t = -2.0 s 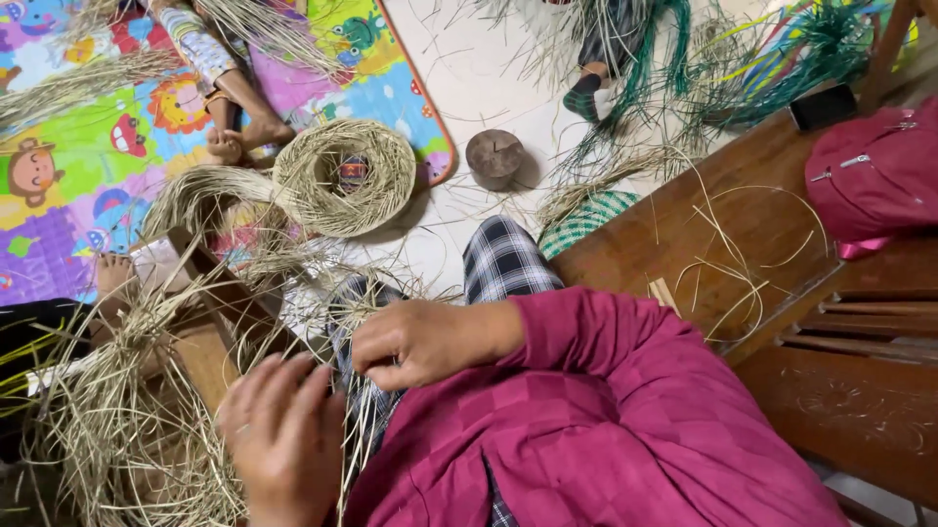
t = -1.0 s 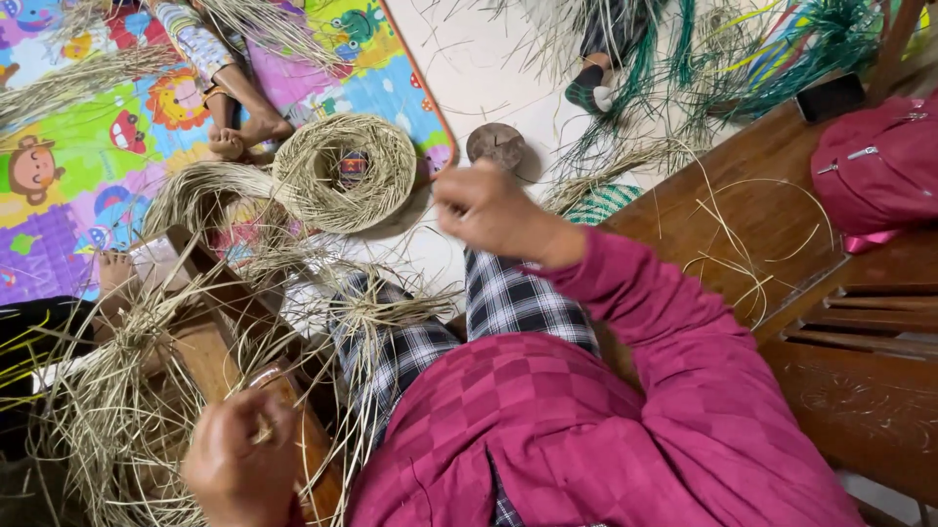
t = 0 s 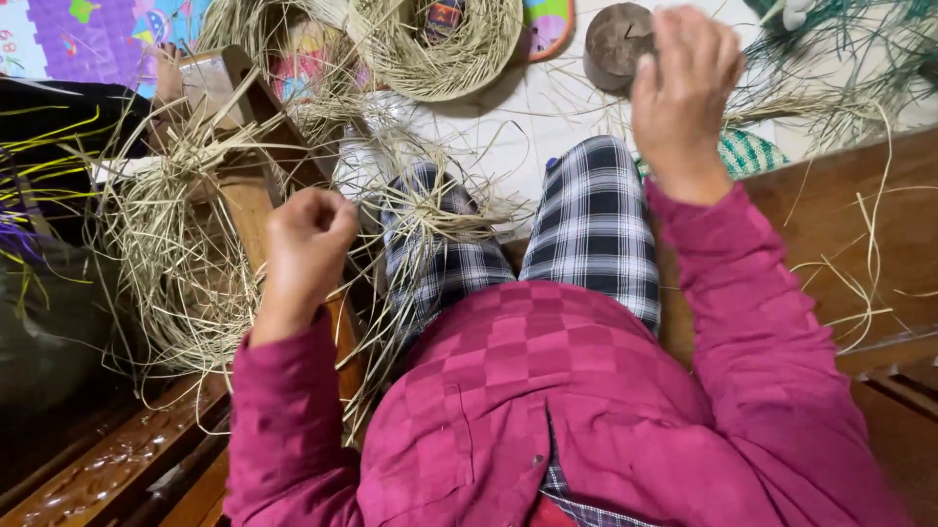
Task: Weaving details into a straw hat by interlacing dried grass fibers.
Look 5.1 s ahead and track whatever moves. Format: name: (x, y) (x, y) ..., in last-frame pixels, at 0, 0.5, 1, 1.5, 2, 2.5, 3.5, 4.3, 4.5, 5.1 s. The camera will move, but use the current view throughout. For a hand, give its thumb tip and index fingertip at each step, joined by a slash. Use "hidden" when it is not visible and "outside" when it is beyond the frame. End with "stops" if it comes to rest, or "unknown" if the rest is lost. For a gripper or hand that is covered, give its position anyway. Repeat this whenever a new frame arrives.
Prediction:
small woven straw hat piece with loose fibers: (422, 215) (431, 175) (425, 177) (422, 172) (419, 172) (418, 168) (420, 185) (408, 189) stops
left hand: (355, 216)/(355, 216) (396, 213)/(395, 220) (397, 214)/(397, 220) (396, 209)/(396, 217) (396, 209)/(397, 215) (396, 201)/(398, 203) (407, 229)/(407, 232) (413, 227)/(420, 237) stops
right hand: (651, 48)/(646, 18) (444, 208)/(433, 173) (443, 217)/(426, 183) (434, 219)/(421, 196) (421, 230)/(415, 193) (424, 234)/(417, 175) (442, 231)/(431, 224) (438, 242)/(435, 240) stops

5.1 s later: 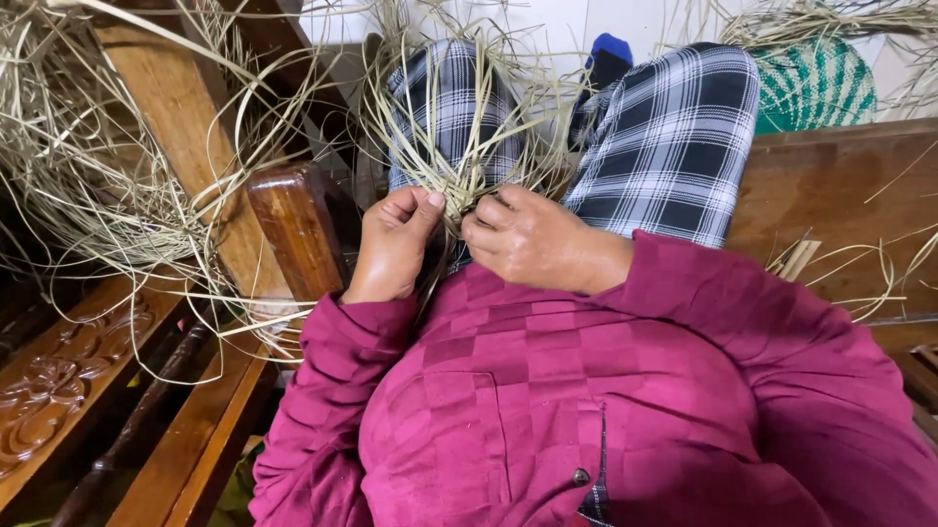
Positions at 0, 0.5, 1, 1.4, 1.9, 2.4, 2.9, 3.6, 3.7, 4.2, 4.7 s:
small woven straw hat piece with loose fibers: (460, 192) (458, 192) (462, 193) (461, 216) (466, 185) (472, 205) (480, 219) (490, 231) (488, 220) (485, 210) (487, 212)
left hand: (442, 195)/(442, 214) (440, 203)/(448, 206) (445, 201)/(448, 208) (446, 210)/(449, 216) (479, 216)/(470, 215) (461, 199)/(458, 202) (465, 209)/(465, 212) stops
right hand: (470, 237)/(471, 235) (473, 234)/(475, 232) (474, 237)/(480, 236) (482, 259)/(466, 235) (464, 224)/(483, 208) (492, 276)/(500, 268) (499, 283)/(506, 284) (521, 243)/(510, 242) (509, 251)/(506, 245) (498, 230)/(510, 223) (503, 232)/(508, 231)

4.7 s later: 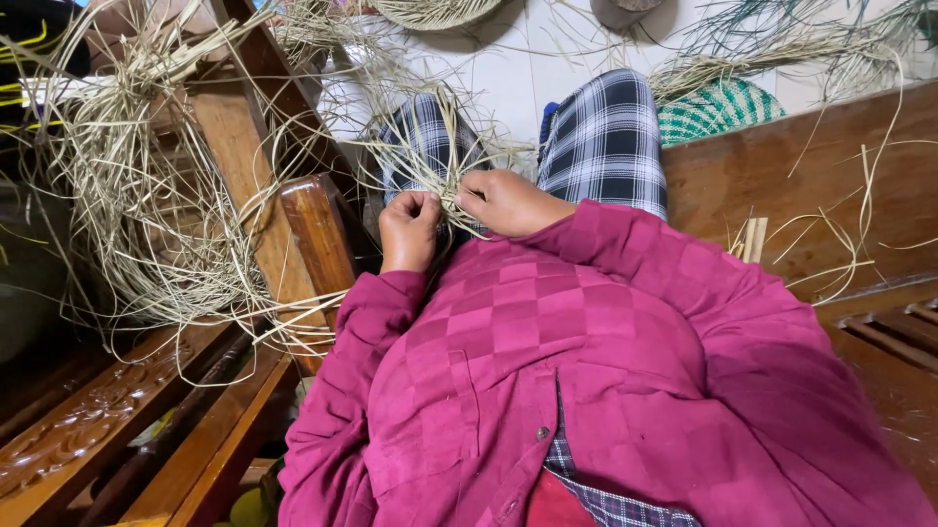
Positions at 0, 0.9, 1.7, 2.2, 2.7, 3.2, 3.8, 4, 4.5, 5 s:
small woven straw hat piece with loose fibers: (450, 196) (457, 199) (443, 200) (430, 185) (435, 170) (475, 155) (470, 150) (467, 142) (460, 131) (456, 118)
left hand: (436, 198)/(440, 205) (434, 203)/(433, 208) (428, 202)/(431, 211) (430, 190)/(428, 195) (443, 180)/(440, 190) (438, 140)/(438, 146) (449, 135)/(448, 146) (446, 132)/(445, 138) (443, 121)/(439, 135) (441, 120)/(445, 125)
right hand: (463, 201)/(468, 205) (435, 163)/(410, 129) (457, 220)/(465, 222) (446, 264)/(428, 233) (445, 204)/(446, 190) (512, 172)/(500, 176) (509, 172)/(491, 166) (506, 176)/(488, 159) (493, 162)/(477, 149) outside

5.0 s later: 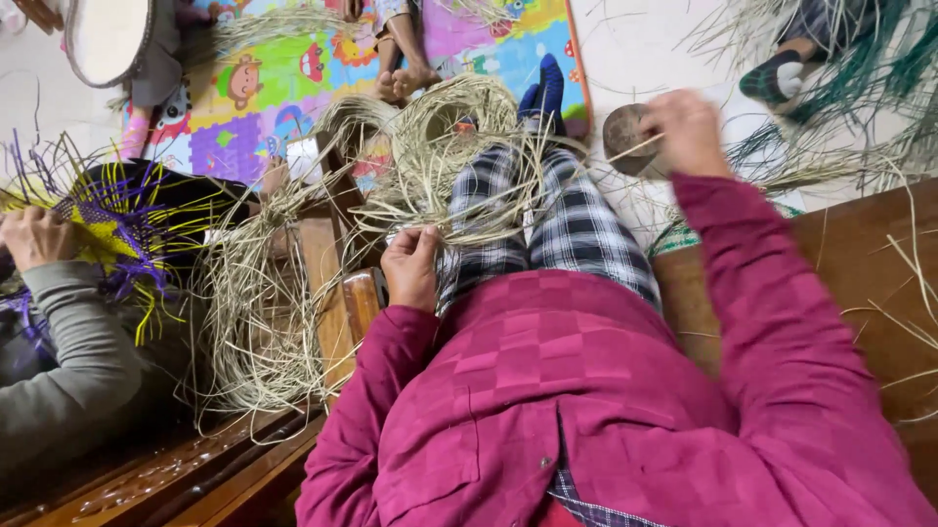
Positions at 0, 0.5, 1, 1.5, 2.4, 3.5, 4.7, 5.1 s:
small woven straw hat piece with loose fibers: (444, 228) (462, 232) (463, 233) (463, 237) (467, 243) (469, 257) (461, 248) (465, 256)
left hand: (431, 228)/(436, 233) (443, 228)/(443, 231) (448, 232)/(448, 238) (401, 219)/(408, 226) (465, 249)/(467, 252) (476, 260)/(475, 260) (468, 261)/(467, 265) (463, 263)/(464, 267)
right hand: (658, 106)/(646, 107) (577, 197)/(556, 191) (462, 250)/(482, 223) (489, 250)/(493, 248) (490, 273)/(486, 247) (459, 248)/(462, 246) (407, 307)/(407, 298) (382, 375)/(370, 370)

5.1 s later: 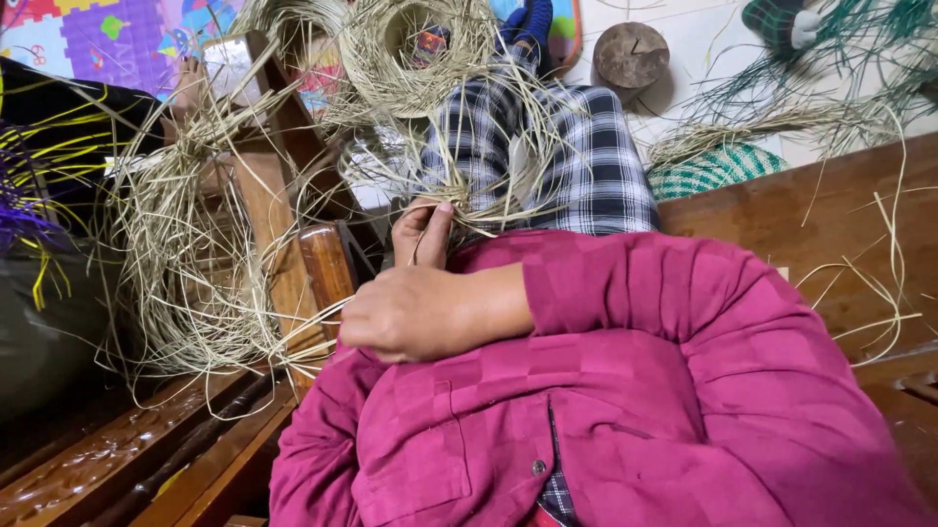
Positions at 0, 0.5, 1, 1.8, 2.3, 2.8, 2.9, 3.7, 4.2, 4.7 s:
left hand: (450, 205)/(451, 210) (445, 200)/(452, 195) (422, 188)/(440, 186) (415, 190)/(431, 188) (405, 195)/(422, 189) (438, 223)/(434, 218) (446, 212)/(434, 221) (455, 213)/(452, 222) stops
right hand: (370, 341)/(356, 336) (455, 186)/(449, 181) (481, 182)/(481, 175) (474, 195)/(468, 196) (469, 203)/(480, 202) (471, 212)/(482, 209) (472, 210)/(482, 207) (470, 212)/(480, 208) (471, 223)/(484, 219) (463, 225)/(489, 220)

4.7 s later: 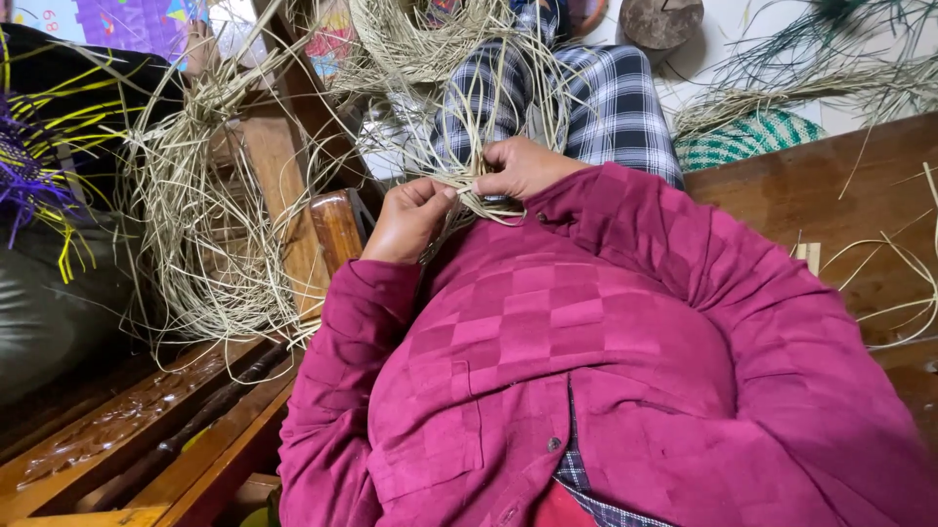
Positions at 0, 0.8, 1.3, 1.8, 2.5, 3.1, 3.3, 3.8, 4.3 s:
left hand: (456, 192)/(457, 200) (462, 183)/(461, 184) (461, 185)/(461, 190) (464, 186)/(462, 190) (457, 174)/(456, 176) (461, 176)/(461, 176) (459, 179)/(460, 181) (459, 172)/(460, 172) (455, 173)/(457, 170)
right hand: (467, 198)/(496, 194) (465, 189)/(489, 184) (465, 190)/(489, 183) (465, 191)/(491, 183) (476, 211)/(475, 211) (457, 170)/(452, 174) (437, 172)/(448, 176) (463, 163)/(466, 154) (471, 199)/(477, 190)

